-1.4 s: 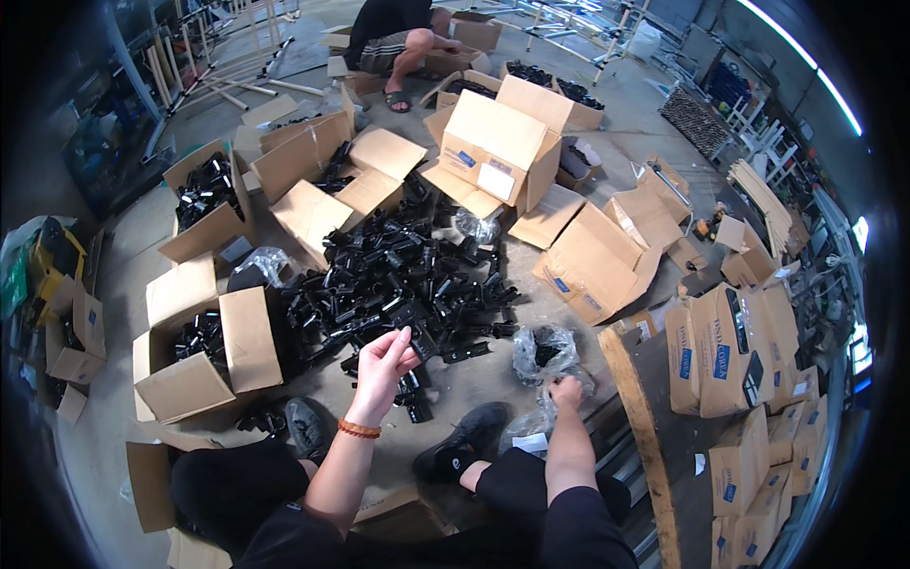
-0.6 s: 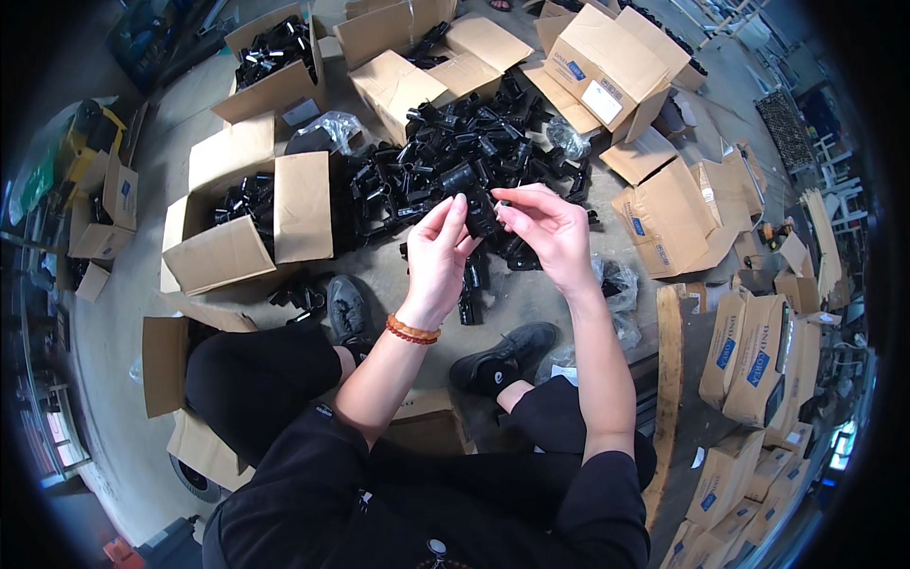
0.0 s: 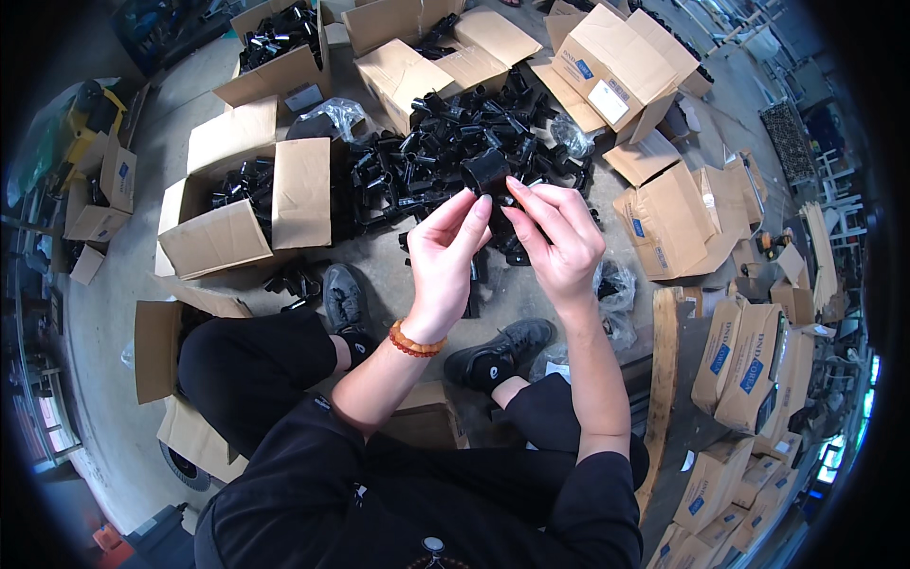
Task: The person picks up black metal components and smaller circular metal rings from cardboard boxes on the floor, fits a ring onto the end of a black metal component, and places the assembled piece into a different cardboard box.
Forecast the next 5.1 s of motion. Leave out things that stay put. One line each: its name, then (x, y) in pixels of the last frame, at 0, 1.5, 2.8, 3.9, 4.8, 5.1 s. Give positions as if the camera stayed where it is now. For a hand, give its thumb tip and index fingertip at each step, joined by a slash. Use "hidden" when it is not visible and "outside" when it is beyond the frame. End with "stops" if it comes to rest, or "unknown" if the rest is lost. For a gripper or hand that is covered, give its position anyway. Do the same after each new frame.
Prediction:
black metal pipe joint: (488, 176) (521, 196) (513, 192) (494, 182) (479, 191) (470, 180)
left hand: (481, 207)/(482, 185) (502, 227)/(496, 197) (499, 225)/(490, 192) (489, 213)/(479, 182) (476, 205)/(470, 155) (488, 217)/(480, 159)
right hand: (511, 209)/(517, 182) (532, 221)/(545, 222) (524, 219)/(539, 210) (496, 227)/(517, 182) (505, 215)/(510, 181) (499, 215)/(506, 184)

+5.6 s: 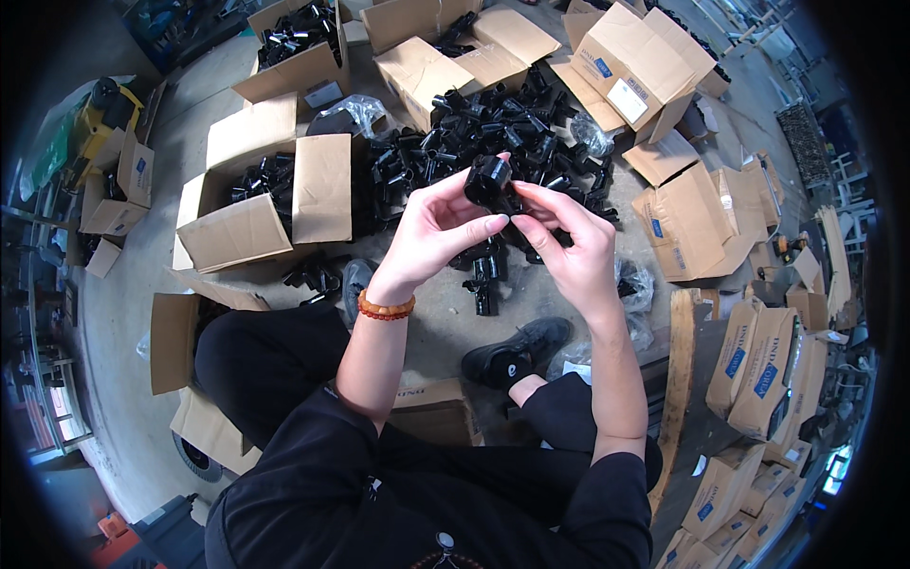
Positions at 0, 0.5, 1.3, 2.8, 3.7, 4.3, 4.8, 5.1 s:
black metal pipe joint: (492, 185) (494, 198) (516, 250) (548, 189) hidden hidden hidden hidden
left hand: (501, 222)/(500, 160) (495, 209)/(505, 174) (517, 259)/(532, 232) (525, 219)/(533, 172) (242, 141)/(275, 148) (168, 280)/(171, 275) (257, 375)/(253, 366) (220, 354)/(218, 351)
right hand: (517, 221)/(522, 185) (507, 271)/(543, 162) (504, 290)/(515, 184) (544, 224)/(553, 206) (446, 207)/(447, 220) (454, 207)/(453, 218) (404, 208)/(409, 218) (419, 218)/(418, 228)

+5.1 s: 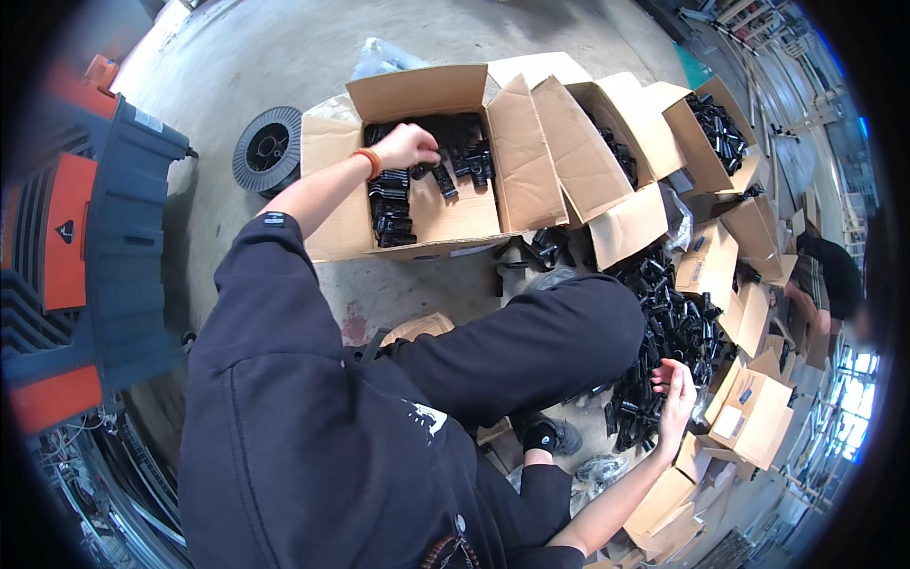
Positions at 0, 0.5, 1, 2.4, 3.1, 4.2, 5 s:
black metal clamp half: (422, 168) (792, 321) (693, 433) (690, 412) (688, 427) (696, 415) (694, 419)
left hand: (434, 159)/(432, 153) (785, 319)/(778, 311) (701, 427)/(703, 423) (706, 403)/(716, 389) (680, 444)/(714, 421) (699, 421)/(716, 406) (692, 423)/(710, 410)
right hand: (679, 366)/(664, 360) (724, 391)/(763, 373) (680, 433)/(681, 430) (678, 454)/(679, 439) (680, 441)/(682, 426) (670, 423)/(688, 421) (675, 429)/(685, 421)

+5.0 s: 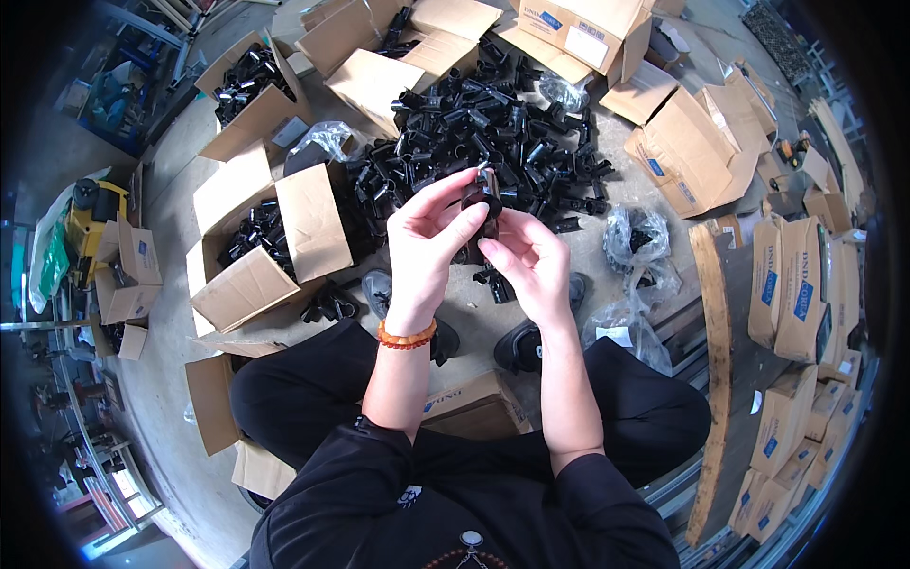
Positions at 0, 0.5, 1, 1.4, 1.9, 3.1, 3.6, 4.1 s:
black metal clamp half: (479, 202) (477, 214) (475, 218) (476, 220) (484, 218) (460, 197) (508, 214) (497, 216)
left hand: (479, 213)/(468, 167) (480, 215)/(474, 179) (481, 216)/(474, 184) (477, 216)/(472, 186) (497, 237)/(473, 172) (456, 200)/(471, 174) (498, 206)/(512, 190) (488, 209)/(502, 193)
right hand: (487, 243)/(489, 209) (482, 255)/(486, 216) (479, 260)/(478, 227) (480, 263)/(481, 233) (489, 266)/(490, 237) (618, 176)/(610, 169) (625, 241)/(629, 234) (625, 230)/(633, 219)

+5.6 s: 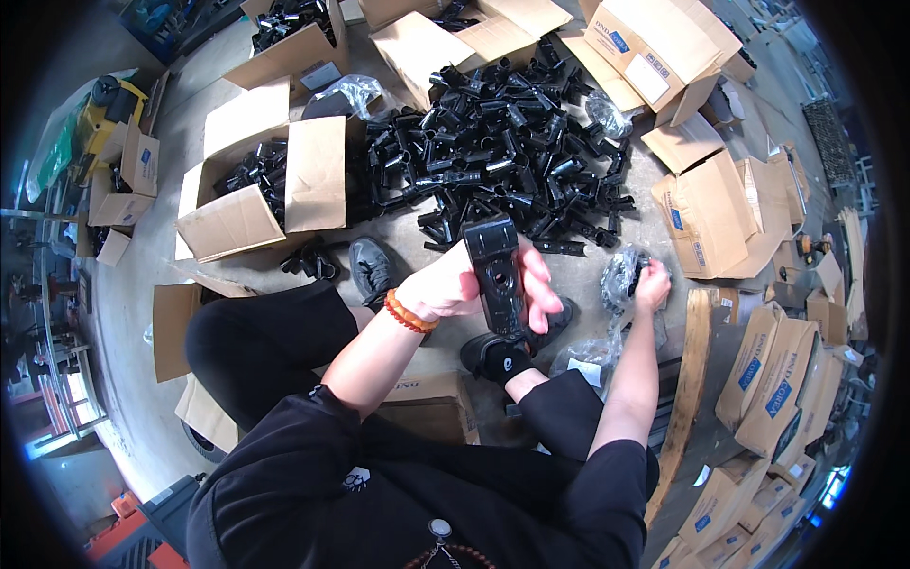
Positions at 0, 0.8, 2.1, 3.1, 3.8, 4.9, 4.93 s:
black metal clamp half: (496, 273) (486, 240) (480, 189) (498, 181) (521, 198) (527, 202) (529, 201)
left hand: (444, 286)/(548, 270) (464, 266)/(532, 217) (457, 204)/(480, 201) (477, 177)/(502, 167) (512, 197)/(539, 193) stops
right hand: (651, 268)/(656, 259) (516, 255)/(534, 244) (515, 225)/(504, 176) (678, 298)/(670, 304) (623, 328)/(632, 330) stops

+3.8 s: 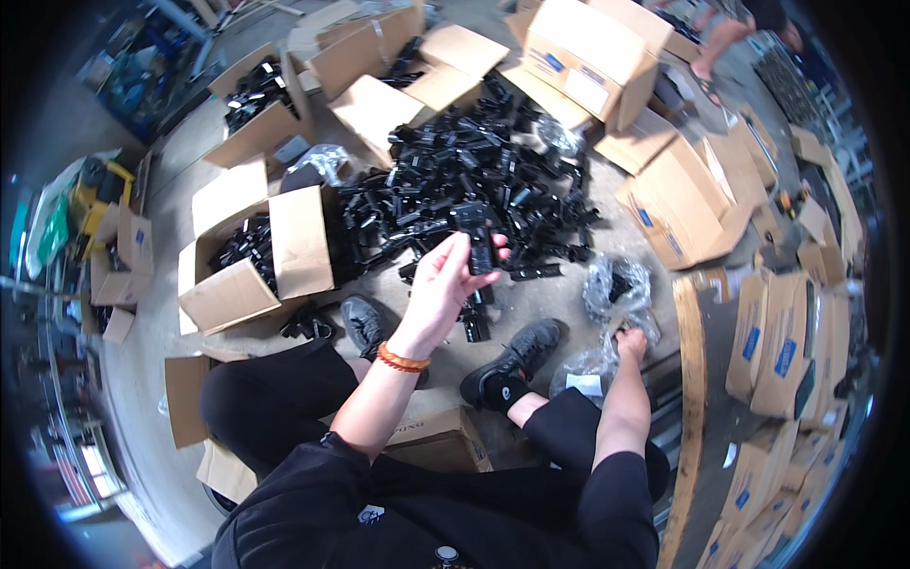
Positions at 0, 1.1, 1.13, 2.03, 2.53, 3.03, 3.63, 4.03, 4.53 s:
black metal clamp half: (475, 236) (481, 238) (482, 237) (469, 210) (481, 205) (431, 215) (420, 221) (435, 225) (406, 247)
left hand: (466, 237)/(492, 227) (468, 236)/(498, 228) (464, 237)/(495, 228) (456, 220)/(480, 197) (478, 227)/(483, 196) (424, 258)/(413, 217) (413, 265)/(398, 221) (429, 268)/(417, 223) (398, 280)/(410, 254)
right hand: (618, 335)/(628, 335) (629, 337)/(633, 337) (626, 336)/(630, 335) (586, 178)/(580, 158) (490, 221)/(496, 200) (469, 237)/(467, 216) (458, 239)/(461, 220) (444, 249)/(453, 243) (409, 294)/(419, 286)

